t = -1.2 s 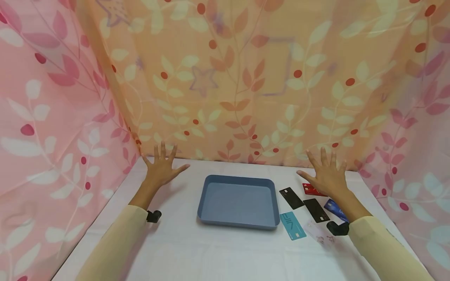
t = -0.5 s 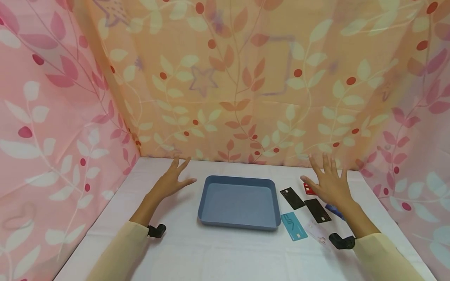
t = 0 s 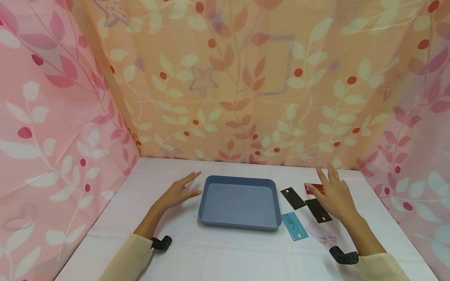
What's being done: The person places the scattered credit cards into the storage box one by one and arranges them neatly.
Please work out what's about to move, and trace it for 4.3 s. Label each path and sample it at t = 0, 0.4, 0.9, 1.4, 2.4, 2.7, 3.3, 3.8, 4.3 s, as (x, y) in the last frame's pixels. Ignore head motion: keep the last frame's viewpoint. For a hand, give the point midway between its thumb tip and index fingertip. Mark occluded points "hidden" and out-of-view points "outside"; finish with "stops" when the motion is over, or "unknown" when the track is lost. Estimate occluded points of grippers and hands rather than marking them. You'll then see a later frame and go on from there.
left hand: (199, 183) (203, 188) (203, 190) (204, 194) stops
right hand: (313, 177) (304, 193) (299, 199) (295, 201) (294, 202) (293, 201) (295, 200) (297, 198) (298, 193)

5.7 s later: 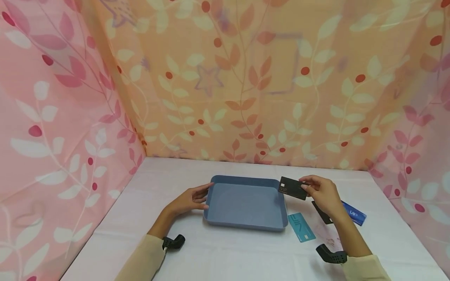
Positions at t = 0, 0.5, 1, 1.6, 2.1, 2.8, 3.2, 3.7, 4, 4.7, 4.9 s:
black credit card: (293, 188) (283, 192) (271, 196) (259, 193) (248, 191) (235, 190) (230, 191) (226, 191) (225, 192) stops
right hand: (302, 184) (291, 187) (278, 190) (265, 188) (252, 185) (239, 185) (234, 185) (229, 186) (228, 186) stops

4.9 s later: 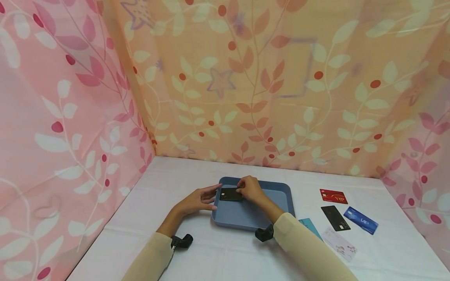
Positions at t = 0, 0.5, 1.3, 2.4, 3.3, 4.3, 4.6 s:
right hand: (236, 191) (235, 191) (233, 191) (244, 191) (275, 198) (305, 213) (308, 219)

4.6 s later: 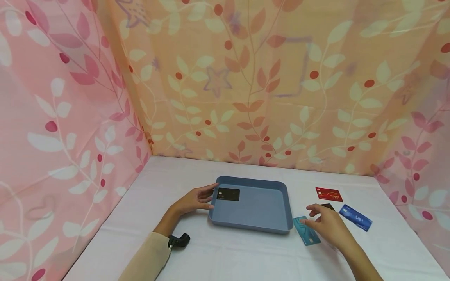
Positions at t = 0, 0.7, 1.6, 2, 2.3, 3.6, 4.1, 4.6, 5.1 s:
light blue VIP card: (307, 231) (304, 230) (302, 228) (303, 225) (305, 222) (305, 204) (301, 203) (291, 197) (281, 195)
right hand: (304, 217) (305, 231) (306, 237) (306, 234) (311, 225) (312, 206) (308, 202) (297, 195) (287, 191)

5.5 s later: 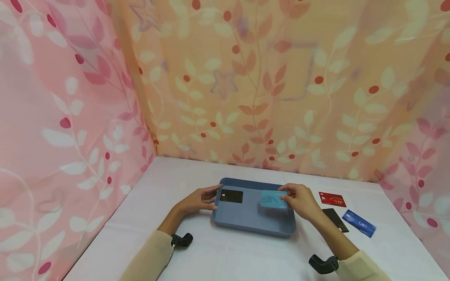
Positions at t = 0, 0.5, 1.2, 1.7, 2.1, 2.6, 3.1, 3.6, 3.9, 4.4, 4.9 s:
light blue VIP card: (274, 199) (264, 199) (257, 197) stops
right hand: (280, 195) (269, 195) (262, 194) (260, 194) (259, 193) (260, 195) (260, 195) (261, 195) (262, 194) (268, 197) (280, 199)

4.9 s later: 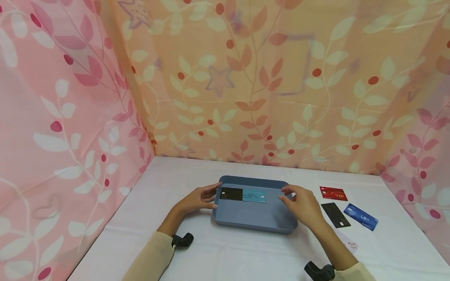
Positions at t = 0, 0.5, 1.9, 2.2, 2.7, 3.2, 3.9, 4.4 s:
black credit card: (336, 215) (336, 215) (334, 213) (333, 214) (331, 212) (331, 211) (330, 210) (329, 199)
right hand: (280, 196) (298, 197) (337, 217) (337, 220) (337, 220) (336, 219) (337, 210) (336, 199)

